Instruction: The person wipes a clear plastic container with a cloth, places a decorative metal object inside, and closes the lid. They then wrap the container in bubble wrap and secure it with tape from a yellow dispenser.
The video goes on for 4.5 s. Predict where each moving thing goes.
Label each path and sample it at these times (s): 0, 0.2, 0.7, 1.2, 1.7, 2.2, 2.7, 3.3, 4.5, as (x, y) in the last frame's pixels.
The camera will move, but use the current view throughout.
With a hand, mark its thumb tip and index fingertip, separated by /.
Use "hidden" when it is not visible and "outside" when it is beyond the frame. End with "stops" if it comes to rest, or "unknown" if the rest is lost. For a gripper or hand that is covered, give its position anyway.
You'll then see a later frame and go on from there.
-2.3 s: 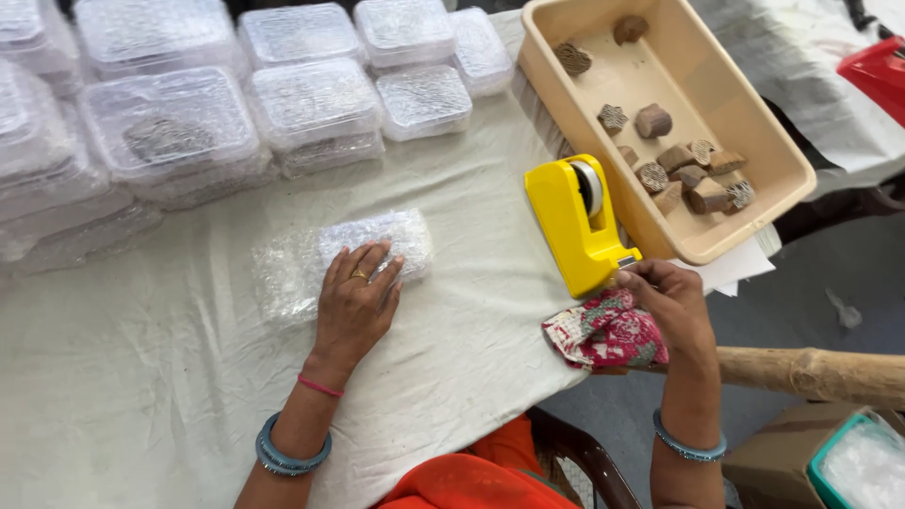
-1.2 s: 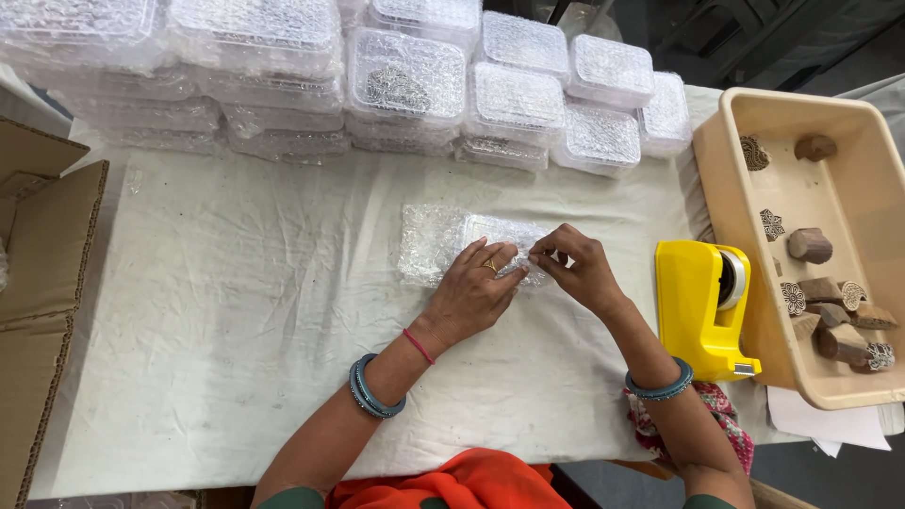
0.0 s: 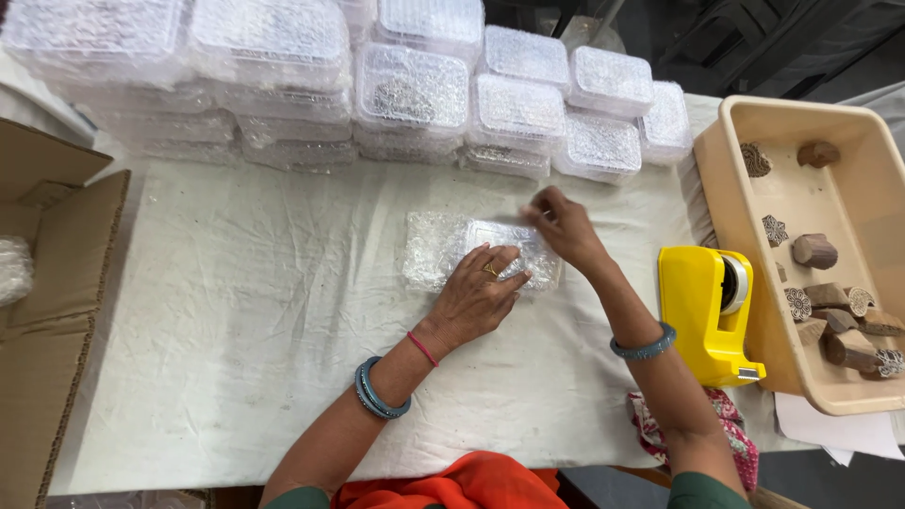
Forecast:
left hand: (516, 294)/(527, 272) (514, 290)/(525, 271) (440, 261)/(440, 238) (447, 241)/(455, 184) (438, 224)/(445, 219) (444, 276)/(441, 265) (442, 246)/(427, 216) (445, 233)/(431, 223) (481, 284)/(445, 234)
right hand: (524, 216)/(537, 209) (552, 221)/(552, 214) (492, 258)/(481, 232) (460, 242)/(472, 203) (461, 245)/(459, 225) (459, 245)/(455, 233) (455, 268)/(459, 244) (455, 269)/(462, 215) (482, 246)/(476, 242)

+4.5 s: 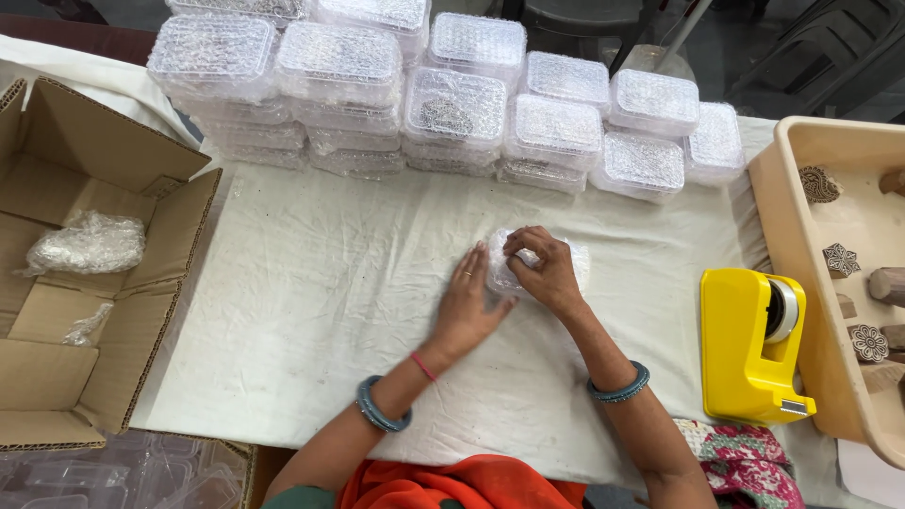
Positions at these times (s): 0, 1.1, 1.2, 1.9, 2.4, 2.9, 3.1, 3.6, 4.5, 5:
left hand: (512, 295)/(480, 244) (519, 293)/(504, 245) (517, 294)/(501, 246) (491, 255)/(488, 248) (530, 289)/(513, 257) (532, 293)/(512, 259) (519, 291)/(515, 268) (512, 288)/(504, 254) (519, 305)/(505, 255) (512, 301)/(507, 254)
right hand: (514, 258)/(508, 254) (537, 277)/(535, 244) (534, 279)/(526, 253) (520, 279)/(510, 256) (534, 278)/(524, 246) (537, 282)/(510, 254) (535, 281)/(518, 252) (537, 281)/(522, 248) (539, 284)/(518, 256) (530, 282)/(517, 258)

